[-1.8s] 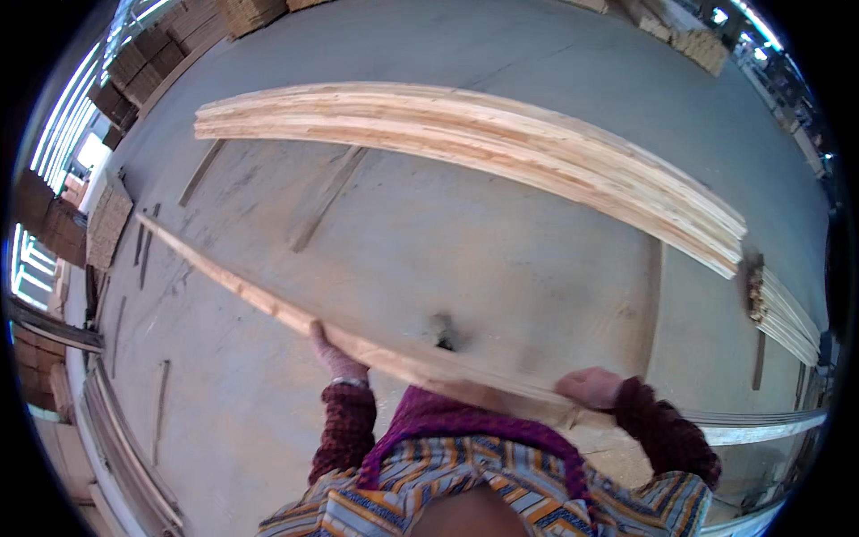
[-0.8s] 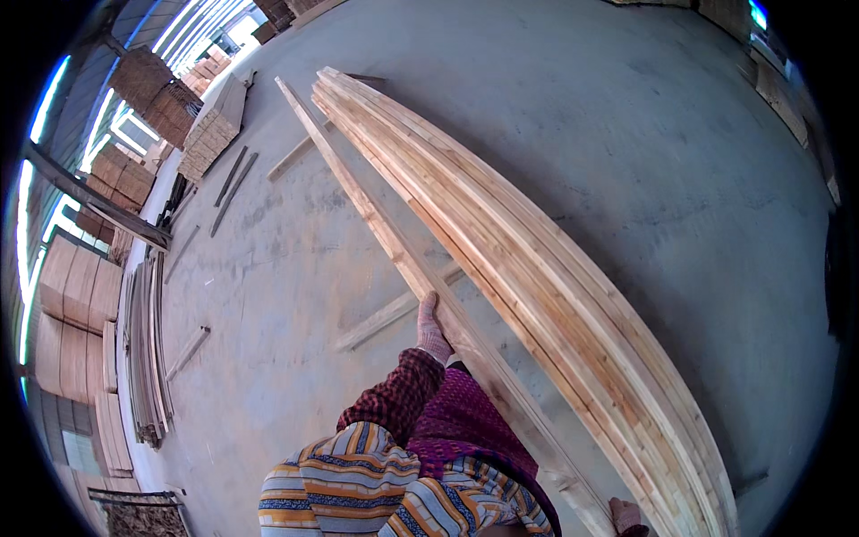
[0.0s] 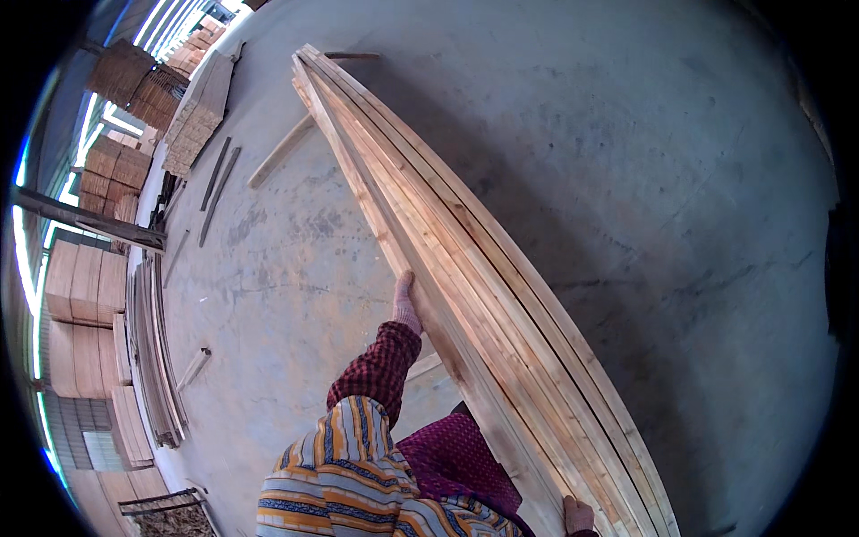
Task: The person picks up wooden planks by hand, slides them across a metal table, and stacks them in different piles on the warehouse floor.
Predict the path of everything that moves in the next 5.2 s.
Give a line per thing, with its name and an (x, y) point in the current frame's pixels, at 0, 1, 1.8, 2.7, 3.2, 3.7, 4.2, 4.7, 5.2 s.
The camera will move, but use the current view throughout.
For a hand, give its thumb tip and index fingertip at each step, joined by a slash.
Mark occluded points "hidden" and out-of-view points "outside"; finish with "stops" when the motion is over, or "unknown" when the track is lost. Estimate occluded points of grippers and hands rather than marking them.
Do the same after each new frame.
bundle of long wooden planks: (459, 356) (452, 343) (463, 372) (550, 399) (565, 416) (547, 446) stops
left hand: (407, 272)/(422, 272) (413, 259)/(424, 259) (423, 275)/(417, 281) (550, 341)/(534, 324) (541, 328)/(533, 313) (455, 296)/(470, 296) (441, 390)/(437, 381) outside/(409, 528) outside
right hand: (566, 497)/(566, 504) (571, 483)/(568, 490) (519, 513)/(531, 505) (508, 446)/(499, 447) (484, 458)/(482, 461) outside (349, 526)/(350, 517) (286, 484)/(286, 478) (227, 475)/(225, 469)

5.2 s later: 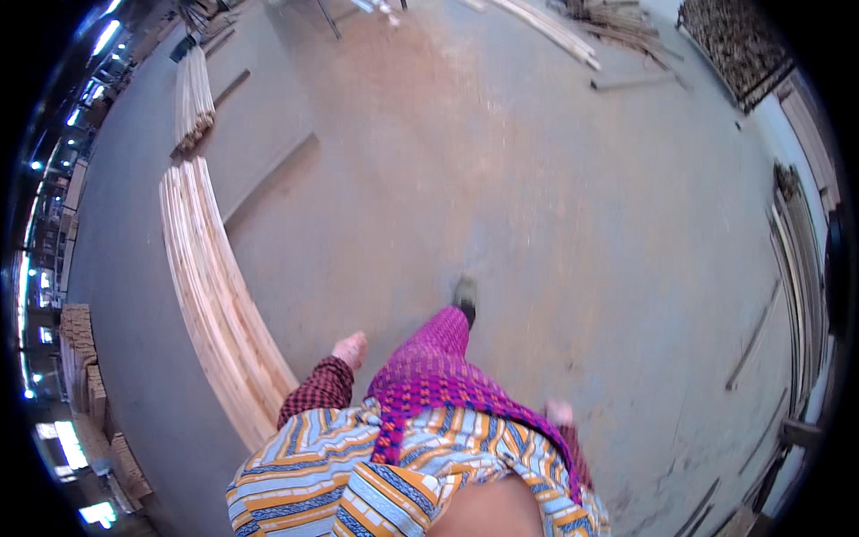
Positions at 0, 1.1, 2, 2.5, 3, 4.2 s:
left hand: (369, 336)/(366, 346) (539, 109)/(540, 119) (470, 18)/(474, 21) outside outside outside
right hand: (540, 410)/(545, 415) (663, 129)/(664, 131) outside outside outside outside

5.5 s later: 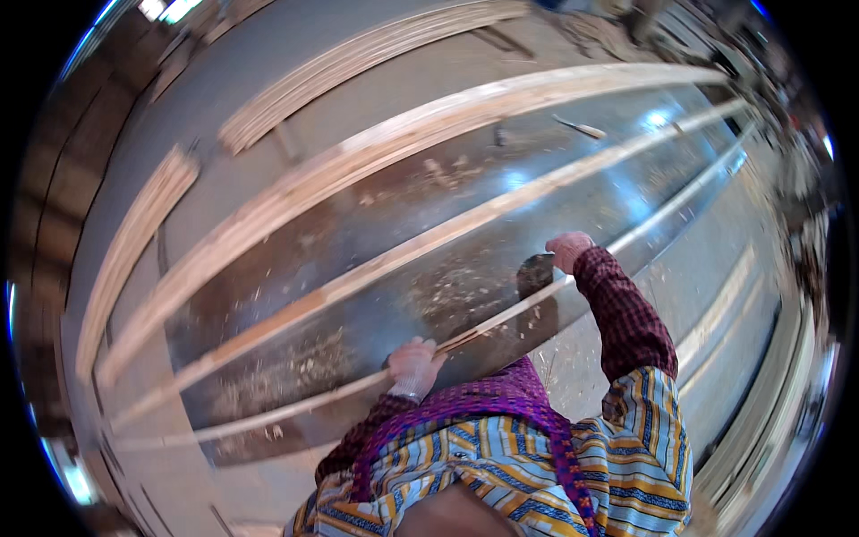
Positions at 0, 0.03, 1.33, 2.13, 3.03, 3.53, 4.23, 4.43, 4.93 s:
long pale wooden plank: (476, 332) (473, 331) (478, 315) (453, 311) (447, 317) (470, 315) (467, 312) (474, 312) (489, 315)
long pale wooden plank: (423, 244) (423, 244) (463, 297) (438, 305) (430, 313) (450, 314) (447, 309) (454, 308) (470, 315)
left hand: (445, 359)/(431, 356) (444, 356)/(429, 354) (441, 338)/(431, 331) (395, 352)/(376, 350) (418, 357)/(393, 347) (449, 347)/(423, 335) (444, 348)/(417, 336) (454, 343)/(428, 329) (457, 346)/(432, 327)
right hand: (555, 260)/(554, 254) (540, 252)/(539, 244) (552, 274)/(556, 268) (541, 296)/(544, 272) (533, 295)/(537, 274) (562, 285)/(563, 264) (555, 287)/(552, 265) (562, 284)/(560, 260) (563, 280)/(564, 257)

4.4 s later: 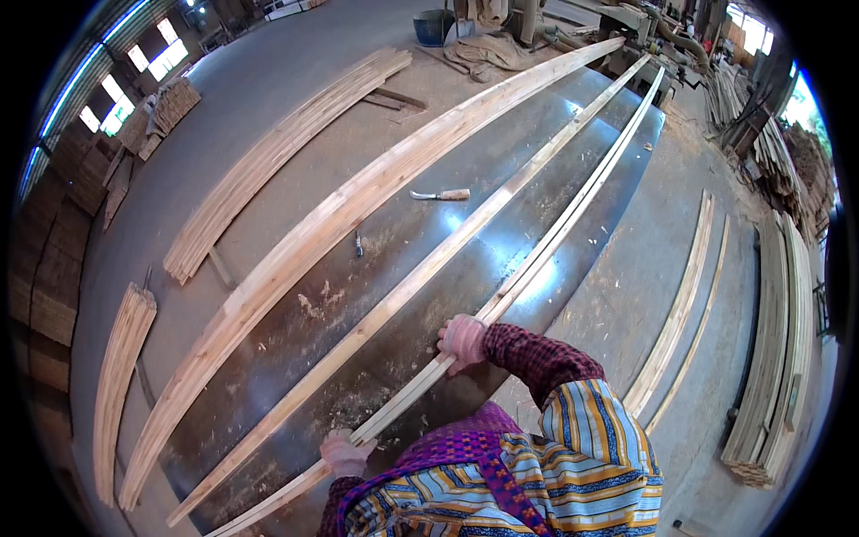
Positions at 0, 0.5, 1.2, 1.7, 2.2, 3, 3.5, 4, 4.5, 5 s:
long pale wooden plank: (411, 396) (413, 398) (430, 392) (437, 390) (433, 395) (374, 430) (402, 404) (414, 402) (414, 401) (406, 398)
long pale wooden plank: (405, 388) (407, 392) (424, 385) (431, 384) (428, 389) (368, 422) (396, 398) (408, 395) (408, 394) (401, 391)
long pale wooden plank: (396, 298) (396, 298) (396, 298) (307, 272) (310, 267) (275, 512) outside (329, 416) (362, 419) (396, 400)
left hand: (374, 445)/(349, 437) (375, 448)/(350, 436) (375, 452)/(352, 439) (375, 453)/(352, 442) (378, 455)/(358, 445) (381, 437)/(360, 431) (380, 435)/(347, 417) (380, 448)/(354, 437) (378, 443)/(352, 433) (374, 448)/(344, 435)
right hand: (453, 374)/(449, 348) (450, 372)/(452, 345) (454, 282)/(460, 269) (446, 275)/(442, 251) (439, 297)/(422, 267) (418, 362)/(422, 346) (456, 320)/(458, 315) (430, 326)/(443, 322) stops

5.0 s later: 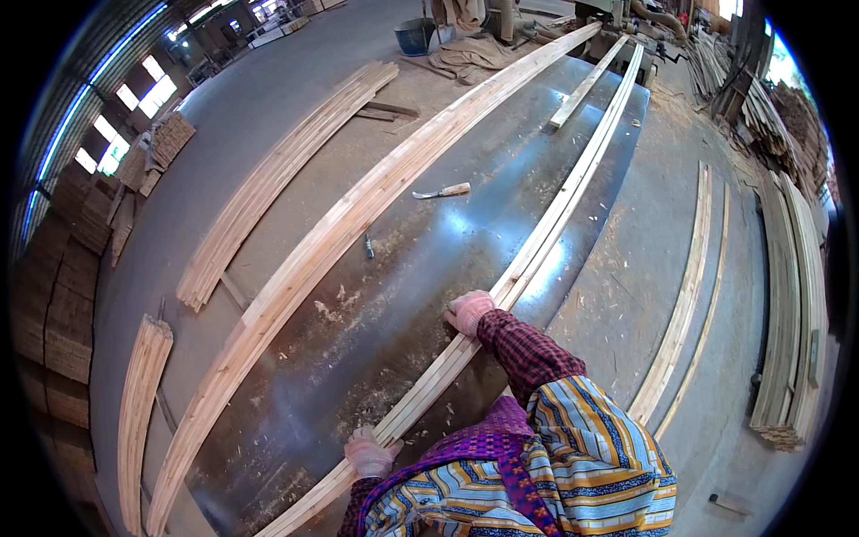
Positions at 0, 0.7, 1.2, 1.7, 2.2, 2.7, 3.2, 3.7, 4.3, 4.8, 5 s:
long pale wooden plank: (419, 379) (425, 384) (431, 384) (434, 385) (436, 382) (435, 381) (431, 383) (418, 381) (419, 378) (420, 380) (417, 389)
left hand: (401, 445)/(371, 436) (405, 445)/(373, 430) (406, 444)/(376, 429) (407, 446)/(378, 431) (410, 445)/(382, 432) (407, 445)/(379, 430) (406, 448)/(375, 431) (400, 446)/(369, 437) (378, 438)/(372, 430) (393, 448)/(368, 438) (398, 451)/(367, 438)

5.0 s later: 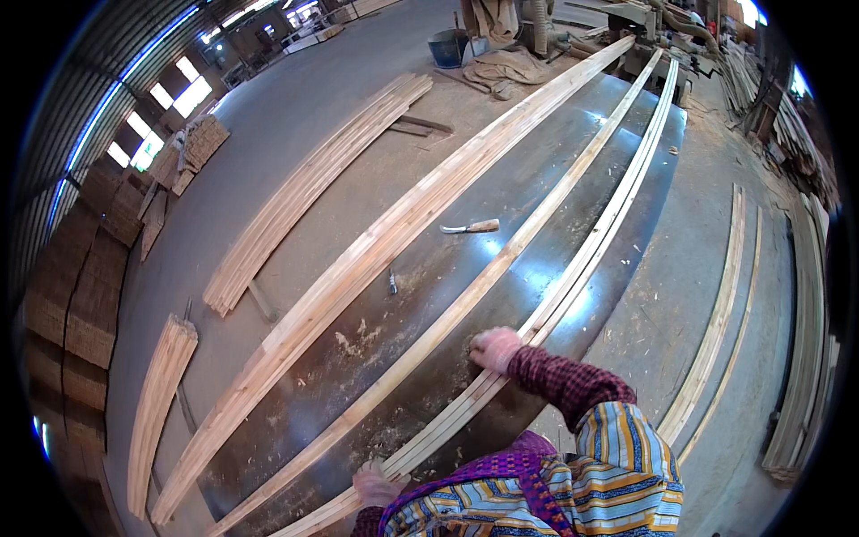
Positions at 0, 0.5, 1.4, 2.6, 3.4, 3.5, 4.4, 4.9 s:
long pale wooden plank: (446, 431) (451, 430) (421, 459) (441, 436) (452, 431) (446, 436) stops
long pale wooden plank: (440, 424) (446, 422) (414, 454) (436, 430) (446, 425) (442, 430) stops
long pale wooden plank: (435, 418) (441, 415) (409, 449) (430, 424) (441, 420) (438, 424) stops
long pale wooden plank: (423, 349) (405, 359) (301, 464) (375, 471) (371, 458) (386, 445) (415, 431) (400, 453)
left hand: (408, 479)/(379, 463) (413, 476)/(387, 467) (423, 472)/(403, 463) (419, 469)/(388, 441) (419, 463)/(393, 447) (416, 469)/(388, 450) (412, 475)/(380, 453) (418, 475)/(386, 457)
right hand: (474, 353)/(480, 349) (482, 298)/(476, 289) (378, 430)/(369, 415) (474, 354)/(482, 358) (479, 362)/(484, 359) (473, 368)/(484, 367) (454, 365)/(467, 363) (459, 365)/(473, 361)

